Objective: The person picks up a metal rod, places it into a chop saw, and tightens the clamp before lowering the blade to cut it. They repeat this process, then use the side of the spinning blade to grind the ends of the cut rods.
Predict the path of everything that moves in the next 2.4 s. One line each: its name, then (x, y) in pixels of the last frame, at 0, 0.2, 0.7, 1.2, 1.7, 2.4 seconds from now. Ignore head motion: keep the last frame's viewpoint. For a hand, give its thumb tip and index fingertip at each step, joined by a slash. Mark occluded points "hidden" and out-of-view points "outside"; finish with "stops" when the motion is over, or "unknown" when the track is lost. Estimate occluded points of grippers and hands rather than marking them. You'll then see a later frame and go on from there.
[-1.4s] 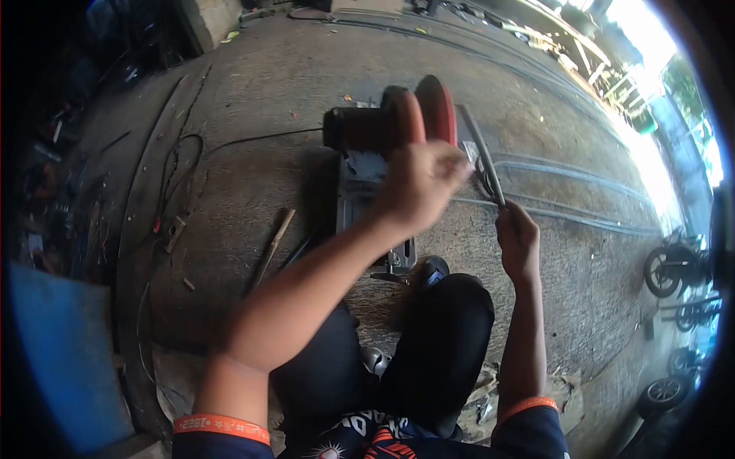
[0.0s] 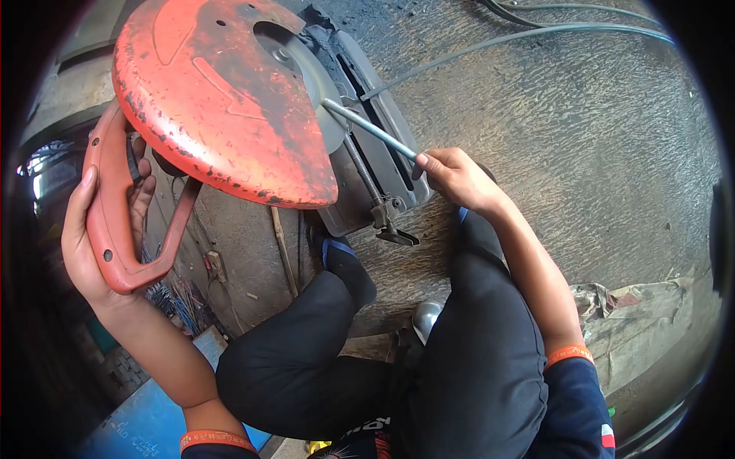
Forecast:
right hand: (417, 156)/(419, 181) (415, 160)/(420, 176) (420, 164)/(423, 163) (428, 151)/(429, 151) (419, 164)/(423, 167) (421, 170)/(416, 147)

